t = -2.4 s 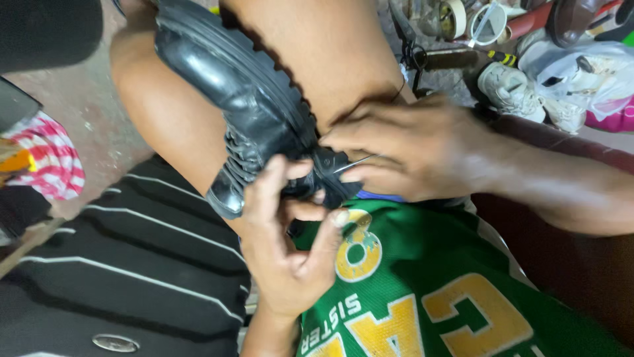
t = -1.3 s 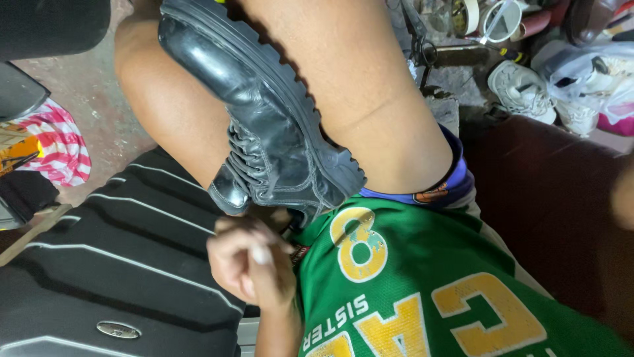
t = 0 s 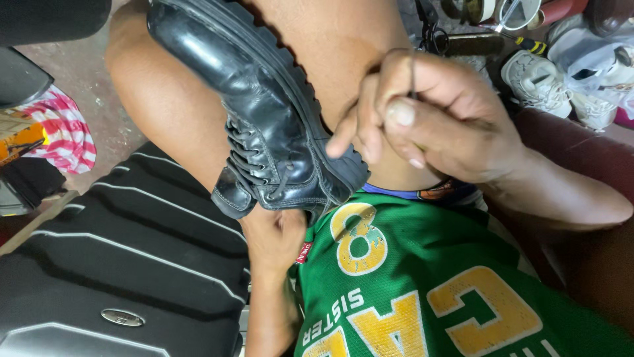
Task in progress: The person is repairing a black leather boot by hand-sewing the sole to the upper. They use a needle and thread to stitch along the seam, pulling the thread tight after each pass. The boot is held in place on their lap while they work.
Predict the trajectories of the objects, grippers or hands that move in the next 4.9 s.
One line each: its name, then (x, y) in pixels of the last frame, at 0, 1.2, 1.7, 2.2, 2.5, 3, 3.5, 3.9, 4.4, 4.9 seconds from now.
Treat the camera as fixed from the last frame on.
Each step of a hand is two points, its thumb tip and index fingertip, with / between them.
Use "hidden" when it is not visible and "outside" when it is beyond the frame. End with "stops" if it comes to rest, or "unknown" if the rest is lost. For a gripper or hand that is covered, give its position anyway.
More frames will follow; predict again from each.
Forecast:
black leather boot: (269, 119) (274, 118) (275, 127) (270, 173) (267, 162) (291, 173) (286, 168) (260, 161) (269, 153) (284, 142)
wooden-handled stitching awl: (412, 84) (382, 78) (418, 101) (560, 41) (547, 57) (524, 84) (334, 190) (321, 183) (330, 170) (332, 168)
black sewing thread: hidden (342, 139) (379, 117) (403, 103) (426, 88) (436, 136) (425, 100) stops
left hand: (290, 194)/(296, 176) (308, 189)/(294, 168) (302, 240)/(303, 191) (297, 199)/(287, 168) (292, 184)/(287, 159) (286, 199)/(281, 154) (305, 207)/(301, 175) (304, 207)/(300, 176) (312, 195)/(306, 168) (325, 190)/(315, 173)
right hand: (393, 113)/(398, 137) (357, 99)/(378, 120) (401, 79)/(392, 107) (540, 9)/outside (499, 34)/outside (526, 124)/(518, 65) (372, 202)/(345, 186) (363, 193)/(328, 175) (370, 177)/(331, 161) (360, 171)/(340, 161)

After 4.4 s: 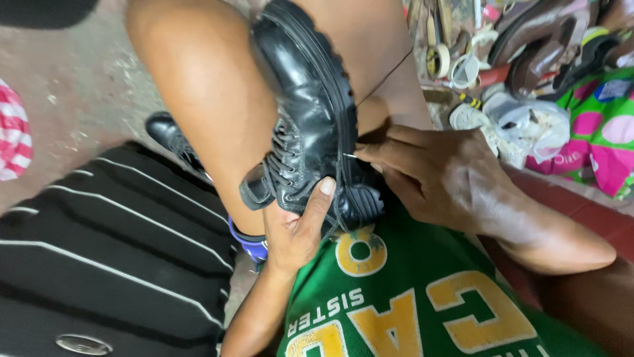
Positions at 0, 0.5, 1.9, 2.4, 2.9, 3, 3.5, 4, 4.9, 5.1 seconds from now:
black leather boot: (312, 124) (311, 128) (351, 114) (345, 119) (320, 136) (314, 136) (319, 134) (322, 131) (315, 139) (333, 131)
wooden-handled stitching awl: (354, 157) (355, 156) (397, 137) (413, 137) (393, 152) (363, 155) (366, 154) (367, 147) (418, 137) (422, 150)
black sewing thread: (386, 77) (386, 77) (248, 205) (421, 78) (413, 84) (415, 81) (415, 86) (412, 86) (385, 118) (392, 134)
left hand: (329, 183)/(325, 156) (336, 183)/(327, 166) (209, 233)/(202, 232) (329, 220)/(317, 218) (309, 204)/(329, 224) (312, 199)/(327, 206) (310, 212)/(320, 220) (318, 203)/(322, 207) (292, 234)/(295, 223) (326, 223)/(312, 218)
right hand: (390, 167)/(358, 146) (380, 160)/(365, 148) (405, 142)/(399, 135) (394, 143)/(392, 139) (378, 156)/(371, 150) (378, 159)/(372, 151) (395, 164)/(380, 147) (382, 162)/(381, 140) (416, 146)/(470, 134) (404, 164)/(455, 146)

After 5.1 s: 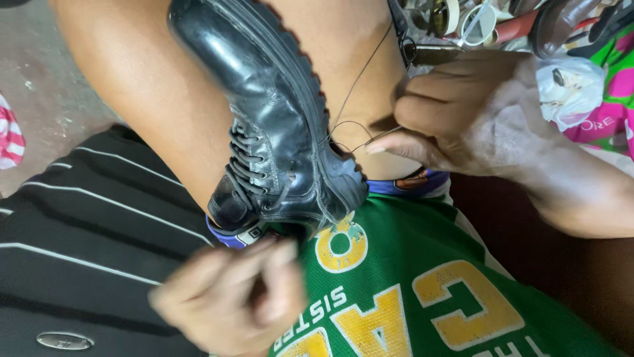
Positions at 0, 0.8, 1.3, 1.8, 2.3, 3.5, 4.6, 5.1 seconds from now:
black leather boot: (279, 121) (267, 109) (248, 105) (245, 105) (279, 109) (264, 123) (272, 116) (283, 119)
wooden-handled stitching awl: (391, 131) (417, 147) hidden hidden hidden (344, 149) (350, 130) (387, 118)
black sewing thread: (349, 119) (375, 163) (362, 96) (372, 108) (357, 122) (389, 87) (378, 64) (389, 70)
left hand: (282, 226)/(262, 225) (317, 180)/(314, 121) (358, 186)/(270, 92) (356, 174)/(276, 85) (274, 230)/(263, 226) (270, 210)/(261, 192) (296, 199)/(297, 181) (324, 183)/(318, 163)
right hand: (373, 148)/(428, 124) (385, 170)/(389, 161) (286, 154)/(286, 138) (326, 143)/(320, 116) (387, 114)/(358, 84) (326, 192)/(318, 100) (314, 152)/(327, 152) (312, 140)/(335, 148)

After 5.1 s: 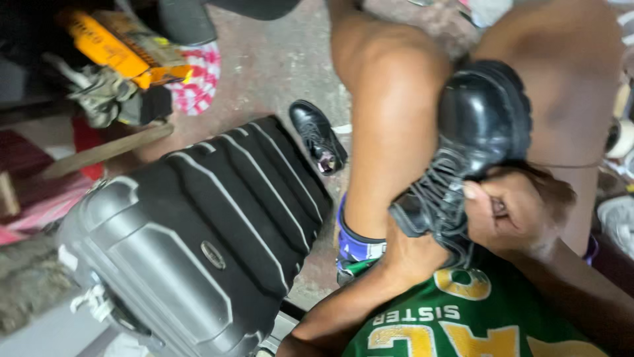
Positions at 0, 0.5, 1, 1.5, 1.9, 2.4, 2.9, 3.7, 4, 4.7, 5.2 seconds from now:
black leather boot: (464, 159) (474, 163) (431, 172) (435, 164) (444, 155) (442, 155) (447, 153) (443, 151) (454, 158) (460, 165) (453, 158)
wooden-handled stitching awl: (560, 194) (598, 200) (506, 203) (475, 193) (472, 188) (472, 191) (475, 189) (474, 188) (473, 188) (521, 201) (485, 188)
black sewing thread: (565, 166) (555, 164) (546, 163) (546, 163) (546, 163) (546, 163) (546, 163) (546, 163) (546, 163) (350, 197) (555, 157)
left hand: (453, 222)/(461, 204) (473, 255)/(477, 229) (408, 219)/(414, 196) (415, 216)/(419, 201) (428, 215)/(433, 205) (430, 217)/(435, 207) (434, 215)/(438, 205) (441, 217)/(442, 209) (351, 216)/(352, 221) (376, 221)/(372, 208) (394, 220)/(400, 244)
right hand: (462, 186)/(474, 201) (618, 188)/(589, 177) (531, 217)/(515, 205) (500, 216)/(488, 188) (503, 230)/(491, 188) (496, 203)/(483, 190) (500, 201)/(490, 186) (481, 188)/(490, 187) (489, 197)/(493, 200) (501, 195)/(500, 193) (494, 202)/(493, 191)

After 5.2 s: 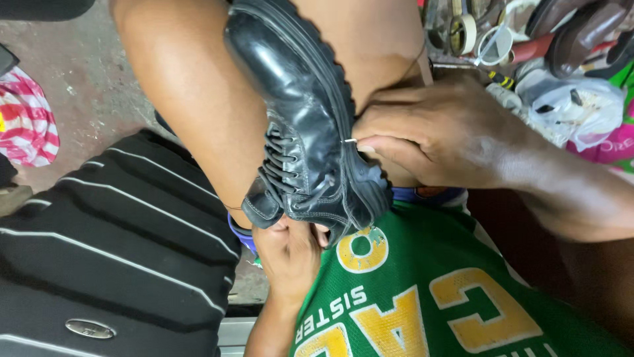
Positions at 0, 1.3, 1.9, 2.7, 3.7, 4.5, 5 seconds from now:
black leather boot: (307, 121) (303, 126) (304, 125) (303, 108) (305, 99) (295, 106) (291, 106)
wooden-handled stitching awl: (353, 140) hidden hidden (407, 125) (400, 116) hidden hidden
black sewing thread: (411, 67) (402, 77) (390, 85) (398, 81) (379, 107) (374, 120) (400, 105)
left hand: (300, 203)/(319, 222) (308, 209)/(312, 205) (305, 204)/(313, 212) (374, 152)/(372, 140) (383, 168)/(315, 88) (385, 173)/(322, 105) (384, 181)/(310, 92)
right hand: (367, 151)/(362, 139) (377, 151)/(366, 129) (361, 152)/(406, 126) (398, 165)/(428, 132) (391, 125)/(399, 114) (372, 141)/(367, 131) (400, 131)/(389, 111)

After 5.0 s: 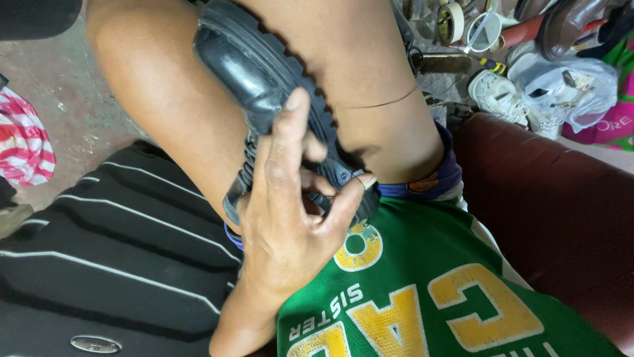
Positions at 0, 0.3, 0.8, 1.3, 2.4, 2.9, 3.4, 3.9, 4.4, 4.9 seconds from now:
black leather boot: (272, 109) (276, 110) (282, 131) (283, 121) (287, 123) (287, 117) (295, 127) (284, 133) (289, 134) (290, 126)
wooden-handled stitching awl: hidden hidden (390, 135) (355, 137) (370, 143) (356, 142) (341, 160) (336, 153) (330, 146) (329, 137)
black sewing thread: (381, 103) (375, 117) (351, 128) (404, 81) (404, 73) (387, 52) (383, 69) stops
left hand: (370, 180)/(286, 95) (371, 171)/(285, 87) (279, 232)/(270, 209) (251, 217)/(255, 237) (297, 191)/(292, 184) (310, 191)/(306, 172) (317, 209)/(319, 190) (310, 190)/(298, 161) (310, 192)/(300, 167) (321, 187)/(313, 164)
right hand: (387, 128)/(375, 108) (372, 136)/(354, 111) (374, 163)/(356, 108) (314, 172)/(320, 110) (357, 162)/(365, 129) (318, 153)/(331, 148) (297, 148)/(321, 147) (475, 27)/(440, 19) (369, 150)/(342, 137) (373, 152)/(340, 126)

